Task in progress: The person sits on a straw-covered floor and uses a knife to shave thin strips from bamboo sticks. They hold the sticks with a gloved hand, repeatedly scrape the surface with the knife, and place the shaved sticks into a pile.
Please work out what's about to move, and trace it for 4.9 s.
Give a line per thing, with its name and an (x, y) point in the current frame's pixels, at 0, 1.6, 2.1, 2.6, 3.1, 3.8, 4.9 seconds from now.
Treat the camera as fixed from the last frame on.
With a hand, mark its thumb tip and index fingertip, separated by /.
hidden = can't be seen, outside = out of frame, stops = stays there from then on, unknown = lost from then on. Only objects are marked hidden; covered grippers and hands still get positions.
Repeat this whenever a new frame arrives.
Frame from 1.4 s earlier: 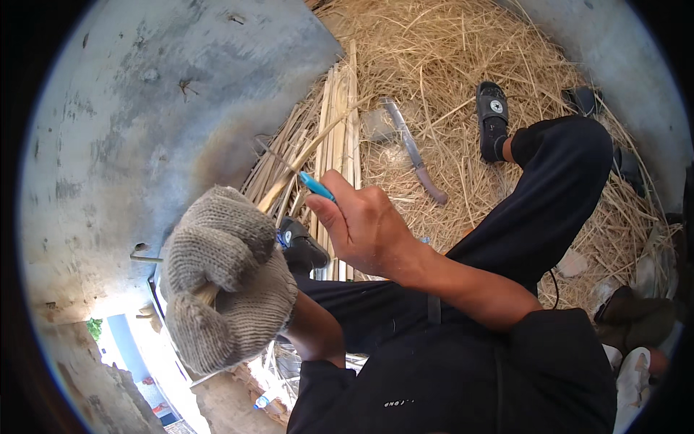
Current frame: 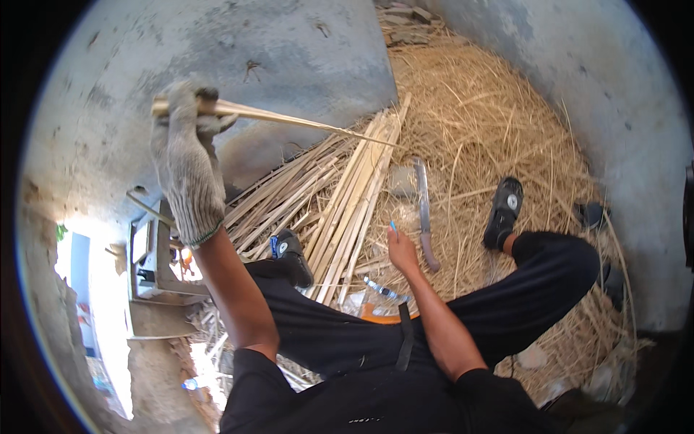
long bamboo stick: (298, 123) (285, 100) (282, 122) (251, 182) (262, 170) (249, 185) (231, 149)
small blue-handled knife: (393, 226) (391, 235) (402, 169) (339, 191) (392, 146) (344, 179) (425, 172)
left hand: (177, 90)/(192, 88) (183, 74)/(196, 62) unknown
right hand: (390, 228)/(391, 238) (388, 238)/(395, 249) (367, 178)/(378, 166) (298, 229)/(298, 207) (333, 170)/(332, 174) (307, 200)/(307, 203) (390, 180)/(391, 180)

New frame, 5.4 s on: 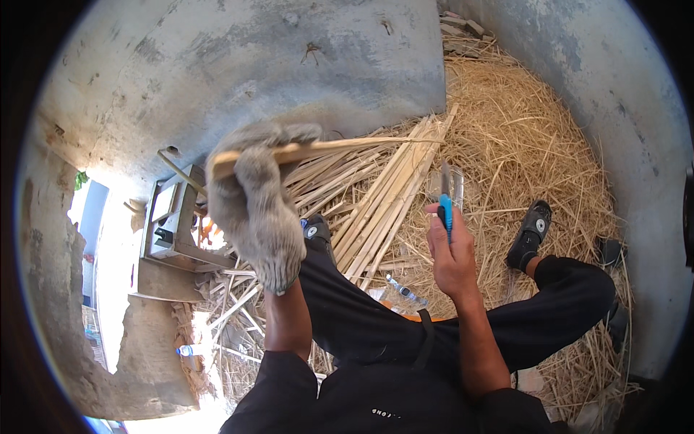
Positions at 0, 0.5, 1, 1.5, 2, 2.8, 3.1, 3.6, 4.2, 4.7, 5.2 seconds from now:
long bamboo stick: (358, 142) (385, 200) (405, 212) (394, 198) (389, 205) (382, 195) (387, 198) (344, 207) (346, 215) (343, 208) (362, 218)
small blue-handled knife: (446, 201) (375, 232) (383, 242) (455, 211) (392, 213) (400, 211) (368, 239) (326, 230) (369, 231) (335, 232) (373, 238)
left hand: (259, 149)/(265, 132) (348, 239)/(333, 221) (362, 275)/(338, 266) (337, 232)/(326, 225) (355, 241)/(337, 230) (315, 238)/(309, 226) (325, 240)/(313, 226) (286, 242)/(279, 230) (286, 247)/(285, 232) (277, 249)/(270, 240) (307, 256)/(297, 243)
right hand: (435, 221)/(430, 213) (378, 255)/(387, 250) (389, 259)/(398, 255) (450, 216)/(455, 219) (403, 233)/(413, 232) (404, 243)/(414, 242) (370, 259)/(383, 258) (336, 246)/(348, 241) (371, 251)/(382, 249) (343, 250)/(356, 242) (374, 254)/(386, 251)

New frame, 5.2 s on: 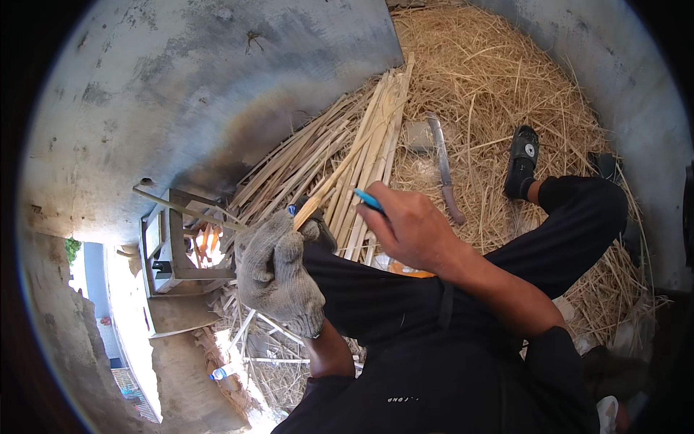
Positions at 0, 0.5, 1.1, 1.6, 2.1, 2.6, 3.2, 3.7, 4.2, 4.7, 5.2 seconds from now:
long bamboo stick: (339, 171) (341, 157) (348, 137) (350, 132) (354, 136) (337, 144) (352, 134) (334, 146) (353, 139) (374, 136) (405, 175)
small blue-handled knife: (359, 193) (434, 168) (335, 195) (334, 189) (363, 177) (463, 160) (428, 145) (354, 171) (366, 172) (423, 148) (444, 199)
left hand: (293, 230)/(279, 218) (287, 224)/(287, 221) (269, 202)/(278, 200) (271, 206)/(259, 202) (292, 212)/(284, 196) (285, 200)/(282, 194) (329, 194)/(323, 189) (297, 198)/(288, 194) (300, 200)/(301, 201) (327, 204)/(336, 217) (394, 306)/(403, 280)
right hand: (365, 210)/(377, 203) (432, 175)/(436, 176) (343, 213)/(358, 206) (349, 203)/(363, 194) (366, 194)/(379, 189) (453, 154)/(459, 160) (427, 154)/(434, 157) (351, 182)/(364, 177) (374, 178)/(379, 186) (426, 154)/(434, 164) (453, 192)/(440, 217)

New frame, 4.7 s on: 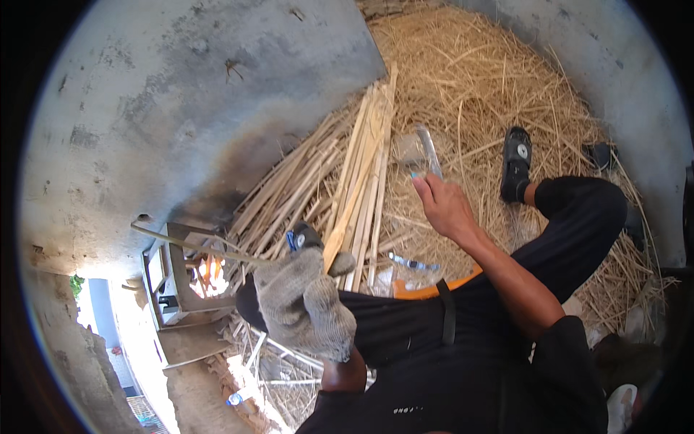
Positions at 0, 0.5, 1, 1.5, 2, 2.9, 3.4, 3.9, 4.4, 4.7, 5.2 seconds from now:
long bamboo stick: (356, 193) (395, 216) (377, 214) (367, 213) (357, 207) (343, 199) (365, 189) (346, 183) (339, 199) (347, 186) (345, 181)
small blue-handled knife: (413, 176) (438, 229) (383, 249) (382, 226) (377, 223) (367, 216) (394, 177) (335, 213) (410, 191) (325, 207) (326, 204)
left hand: (315, 271)/(328, 276) (394, 345)/(400, 323) (373, 319)/(356, 306) (350, 309)/(342, 301) (319, 310)/(313, 288) (288, 272)/(285, 261) (306, 278)/(297, 258) (266, 264)/(276, 256) (273, 253)/(273, 247) (267, 244)/(271, 238) (254, 240)/(257, 238)
right hand: (417, 182)/(426, 189) (446, 223)/(436, 247) (379, 255)/(396, 258) (387, 231)/(399, 244) (395, 205)/(402, 224) (376, 220)/(383, 236) (399, 182)/(415, 209) (335, 222)/(358, 237) (418, 194)/(423, 217) (338, 212)/(352, 241) (335, 205)/(360, 231)

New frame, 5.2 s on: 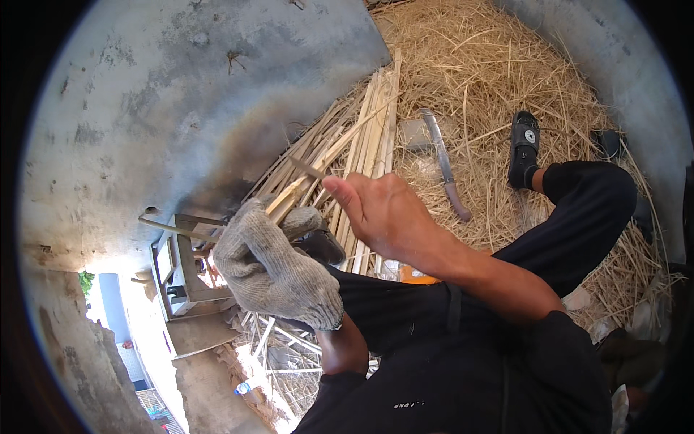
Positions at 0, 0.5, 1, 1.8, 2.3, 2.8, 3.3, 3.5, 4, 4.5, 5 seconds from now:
long bamboo stick: (336, 150) (334, 158) (348, 146) (355, 148) (361, 149) (344, 144) (346, 139) (324, 150) (307, 163) (304, 155) (284, 164)
small blue-handled knife: (322, 177) (364, 141) (396, 153) (390, 151) (386, 150) (341, 150) (333, 171) (316, 175) (420, 162) (314, 168) (451, 154)
left hand: (244, 212)/(248, 212) (265, 216)/(269, 213) (280, 227)/(277, 206) (282, 256)/(285, 214) (293, 257)/(295, 221) (246, 224)/(258, 213) (254, 230)/(256, 212) (224, 228)/(239, 219) (228, 222)/(231, 218) (217, 217)/(228, 214) (216, 212)/(218, 210)
right hand: (330, 177)/(359, 205) (362, 153)/(384, 184) (405, 154)/(411, 182) (400, 153)/(399, 181) (396, 162)/(400, 193) (345, 163)/(362, 185) (335, 174)/(350, 196) (316, 179)/(342, 191) (426, 162)/(430, 179) (319, 173)/(341, 182) (453, 157)/(461, 164)

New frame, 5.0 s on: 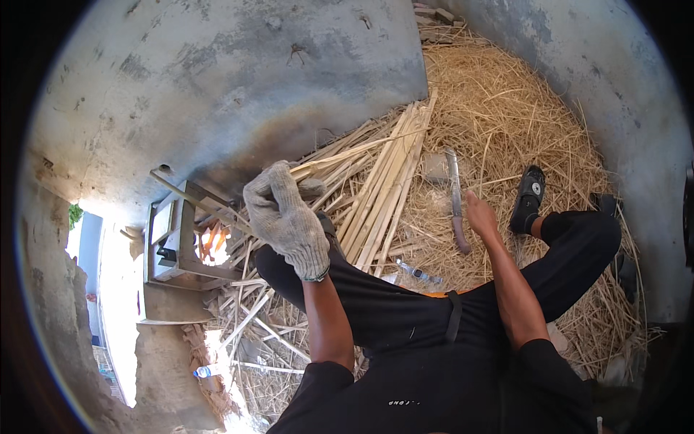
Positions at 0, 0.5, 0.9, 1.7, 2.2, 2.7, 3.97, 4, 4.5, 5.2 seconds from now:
long bamboo stick: (352, 152) (363, 151) (356, 157) (388, 135) (392, 142) (380, 145) (387, 143) (386, 144) (385, 147) (391, 144)
small blue-handled knife: (466, 192) (363, 164) (429, 174) (382, 153) (379, 156) (405, 161) (376, 153) (374, 149) (440, 174) (443, 166)
left hand: (278, 172)/(277, 172) (291, 174)/(295, 176) (284, 182)/(285, 184) (314, 166)/(312, 165) (321, 165)/(321, 167) (287, 177)/(285, 172) (273, 178)/(273, 173) (271, 179)/(272, 173) (278, 185)/(283, 179) (290, 175)/(286, 172)
right hand: (469, 194)/(473, 203) (366, 169)/(379, 188) (431, 186)/(435, 187) (387, 164)/(397, 186) (390, 156)/(394, 182) (412, 161)/(409, 189) (380, 152)/(385, 174) (380, 153)/(386, 174) (438, 176)/(439, 190) (439, 172)/(442, 183)

